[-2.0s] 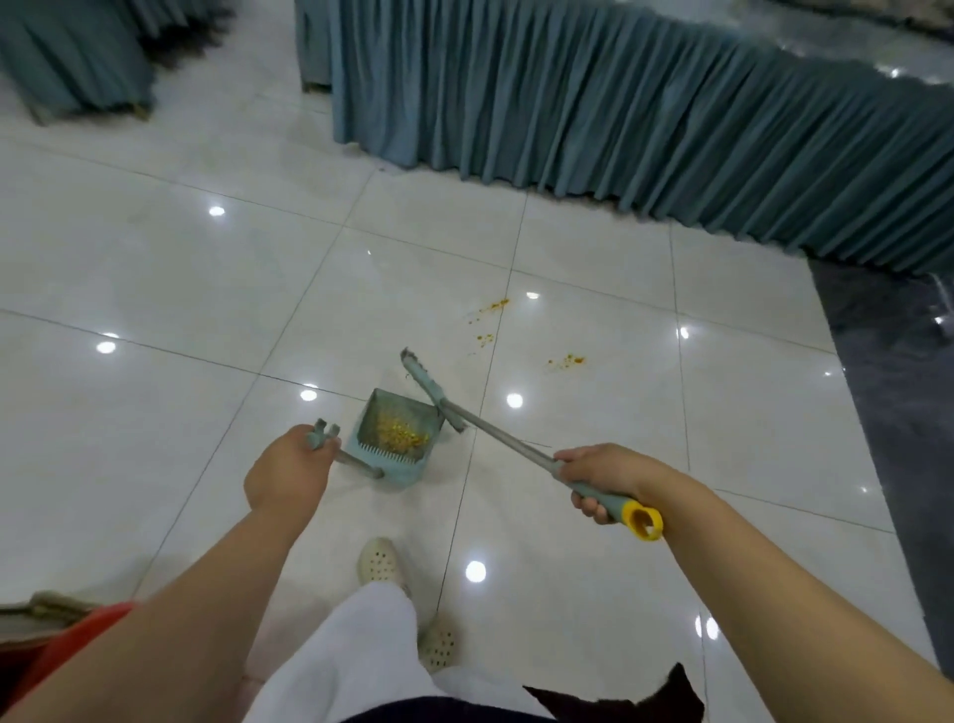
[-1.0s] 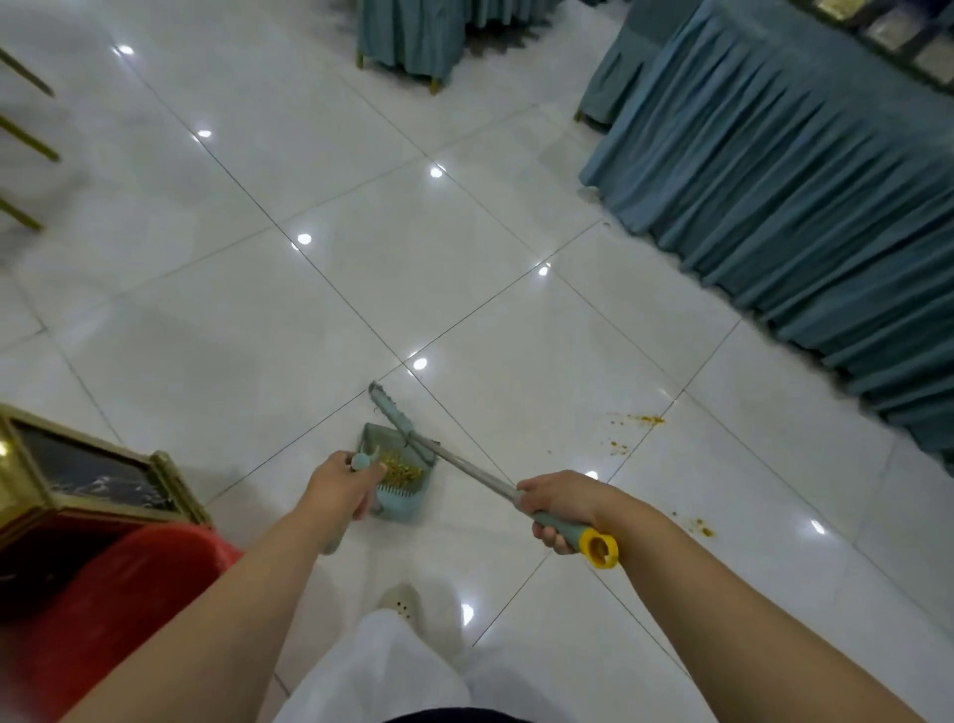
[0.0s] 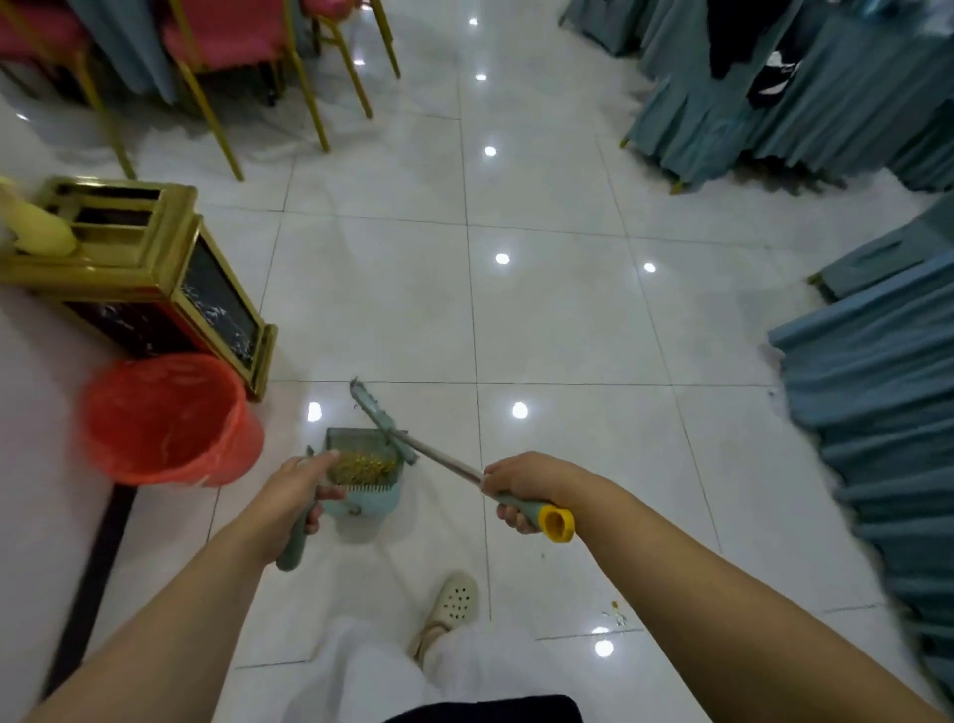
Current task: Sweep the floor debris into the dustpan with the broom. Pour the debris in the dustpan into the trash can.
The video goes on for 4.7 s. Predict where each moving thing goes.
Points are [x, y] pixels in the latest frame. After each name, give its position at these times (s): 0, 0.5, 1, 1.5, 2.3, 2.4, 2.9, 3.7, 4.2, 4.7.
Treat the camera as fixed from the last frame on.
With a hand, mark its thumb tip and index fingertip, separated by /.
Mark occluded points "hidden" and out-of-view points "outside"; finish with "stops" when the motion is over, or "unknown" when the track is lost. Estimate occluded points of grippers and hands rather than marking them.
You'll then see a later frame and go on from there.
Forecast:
teal long-handled dustpan: [362, 474] [259, 604] outside [54, 704] outside outside [6, 484] outside outside [169, 684]
teal broom with yellow tip: [450, 462] [370, 590] [302, 719] [293, 648] [171, 579] [186, 568] [236, 535] [211, 565] [94, 695] [213, 652]
left hand: [334, 453]/[331, 472] [195, 603]/[216, 633] outside outside [123, 719]/[92, 699] [135, 717]/[117, 684] outside/[157, 689] [164, 714]/[142, 683] outside [10, 657]/[106, 685]
right hand: [486, 483]/[484, 489] [420, 615]/[419, 613] outside [393, 666]/[388, 653] [261, 587]/[242, 601] [267, 577]/[250, 593] [300, 550]/[290, 557] [281, 575]/[285, 595] outside/[216, 692] [284, 668]/[280, 654]

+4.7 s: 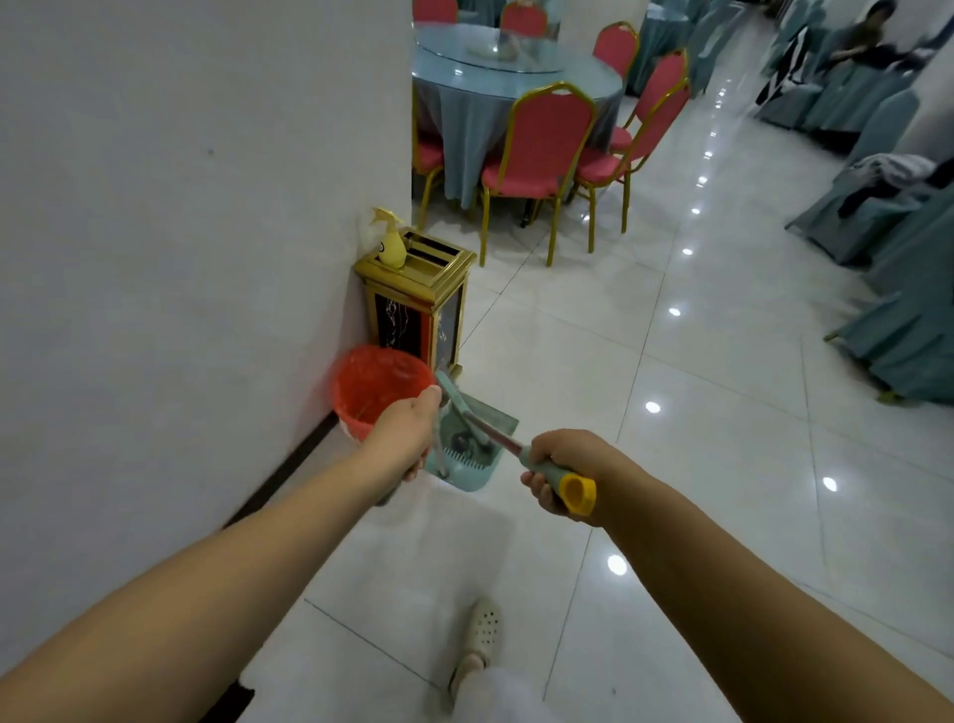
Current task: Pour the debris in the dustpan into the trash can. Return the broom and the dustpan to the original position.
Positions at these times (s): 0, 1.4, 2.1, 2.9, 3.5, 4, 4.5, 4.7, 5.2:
teal long-handled dustpan: [468, 447] [501, 353] [498, 351] [502, 351] [503, 340] [502, 339] [510, 369] stops
teal broom with yellow tip: [501, 438] [515, 267] [524, 254] [531, 246] [538, 250] [533, 297] stops
left hand: [432, 387]/[443, 432] [507, 296]/[513, 315] [530, 300]/[525, 327] [532, 307]/[530, 325] [534, 290]/[539, 304] [530, 303]/[533, 303] [524, 272]/[527, 265] [534, 271]/[539, 263] [580, 357]/[586, 353]
right hand: [533, 463]/[524, 465] [526, 250]/[526, 253] [530, 239]/[531, 244] [537, 236]/[537, 235] [562, 218]/[548, 228] [574, 238]/[570, 220] [579, 254]/[575, 237] [580, 280]/[578, 266] [582, 434]/[594, 417]

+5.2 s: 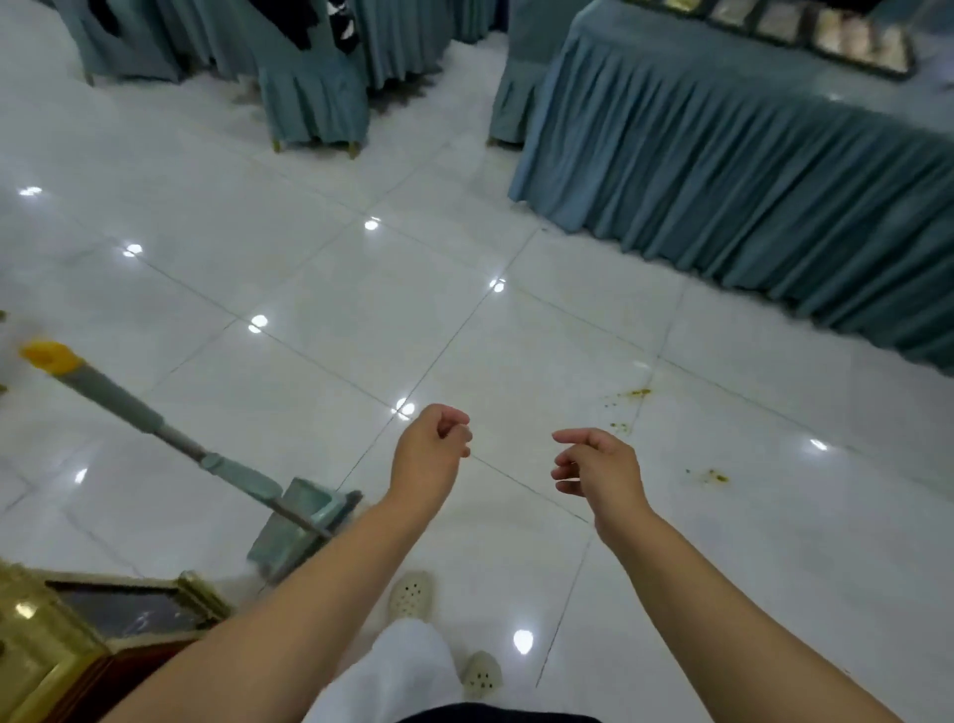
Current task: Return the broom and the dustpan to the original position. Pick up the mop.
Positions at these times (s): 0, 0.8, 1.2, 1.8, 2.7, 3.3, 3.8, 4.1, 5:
left hand: [460, 433]/[469, 426] [777, 639]/[794, 655] outside unknown
right hand: [575, 464]/[553, 443] outside outside unknown

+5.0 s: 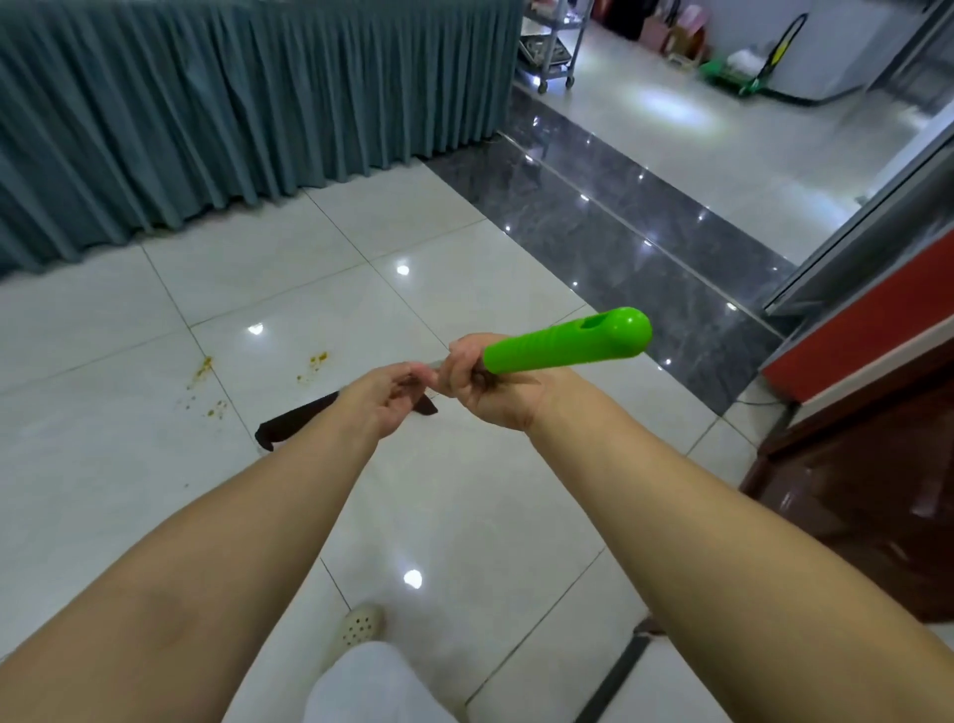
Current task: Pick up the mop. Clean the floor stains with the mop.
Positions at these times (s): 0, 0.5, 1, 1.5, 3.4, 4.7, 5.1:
flat mop with green grip: [435, 370] [413, 436] [407, 448] [387, 398] [401, 327] [354, 286] [409, 270]
left hand: [426, 383]/[421, 377] [395, 427]/[397, 428] [396, 419]/[404, 421] [370, 339]/[374, 340] [427, 231]/[435, 222] [360, 193]/[361, 193] [416, 181]/[418, 178]
right hand: [453, 367]/[457, 347] [419, 430]/[407, 429] [409, 424]/[404, 423] [377, 330]/[374, 324] [450, 204]/[458, 189] [374, 163]/[378, 157] [450, 136]/[455, 128]

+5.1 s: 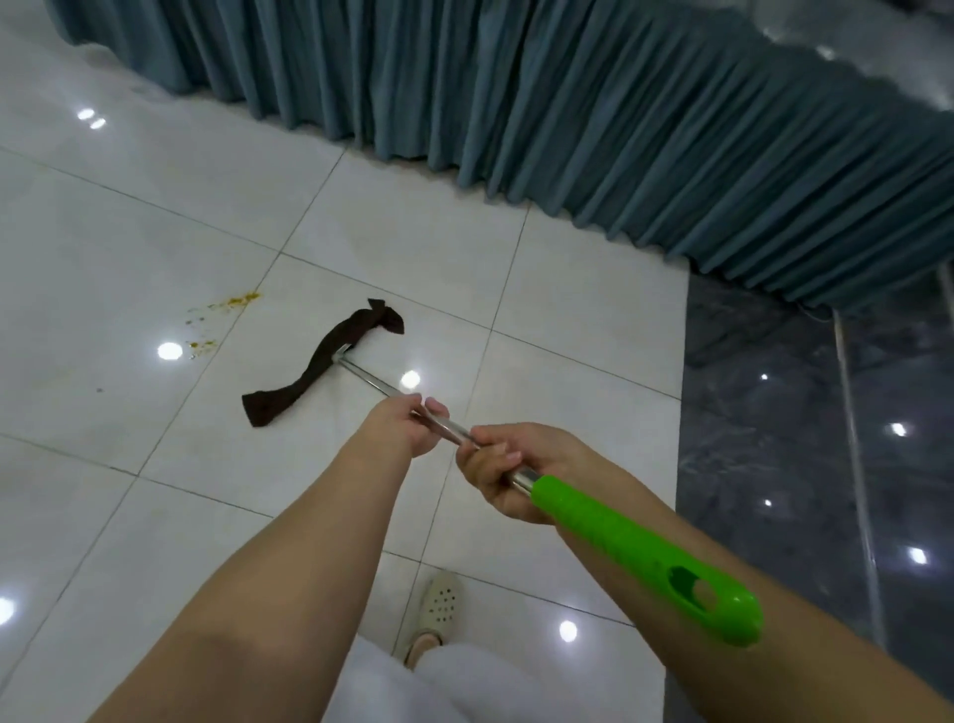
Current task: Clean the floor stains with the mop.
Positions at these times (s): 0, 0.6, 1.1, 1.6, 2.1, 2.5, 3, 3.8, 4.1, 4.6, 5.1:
flat mop with green grip: [440, 425] [443, 451] [351, 355] [280, 273] [349, 230] [431, 235] [490, 229] [376, 194] [278, 149] [182, 135] [280, 136]
left hand: [427, 399]/[428, 401] [417, 427]/[421, 428] [339, 348]/[340, 347] [274, 275]/[275, 276] [320, 236]/[327, 237] [396, 243]/[398, 254] [453, 243]/[452, 251] [355, 218]/[361, 217] [265, 182]/[271, 180] [169, 157]/[178, 163] [261, 164]/[268, 157]
right hand: [461, 437]/[472, 442] [468, 472]/[488, 480] [366, 351]/[375, 362] [287, 256]/[288, 256] [366, 212]/[377, 201] [457, 210]/[463, 193] [527, 204]/[530, 189] [398, 154]/[403, 159] [285, 106]/[286, 96] [176, 105]/[174, 88] [288, 109]/[298, 99]

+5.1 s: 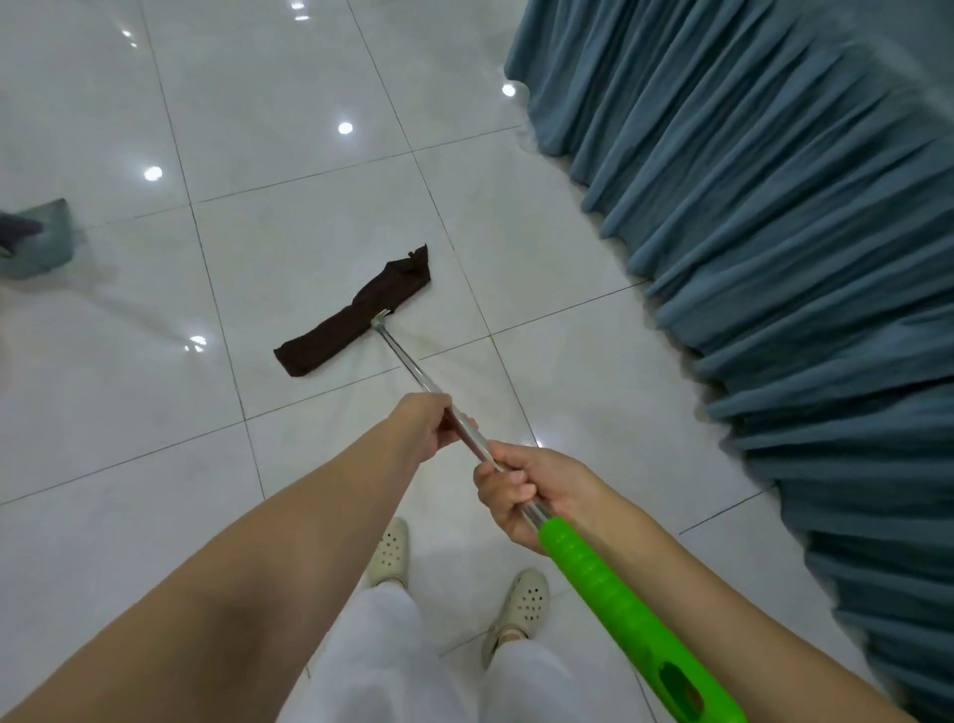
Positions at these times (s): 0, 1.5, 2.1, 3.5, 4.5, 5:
flat mop with green grip: [467, 431] [651, 533] [443, 323] [706, 268] [487, 402] [323, 493]
left hand: [448, 404]/[455, 411] [604, 491]/[612, 501] [417, 313]/[420, 318] [648, 266]/[660, 273] [454, 386]/[465, 386] [295, 481]/[306, 470]
right hand: [479, 448]/[489, 463] [723, 563]/[754, 592] [463, 317]/[469, 316] [769, 248]/[770, 247] [522, 412]/[529, 410] [336, 503]/[343, 511]

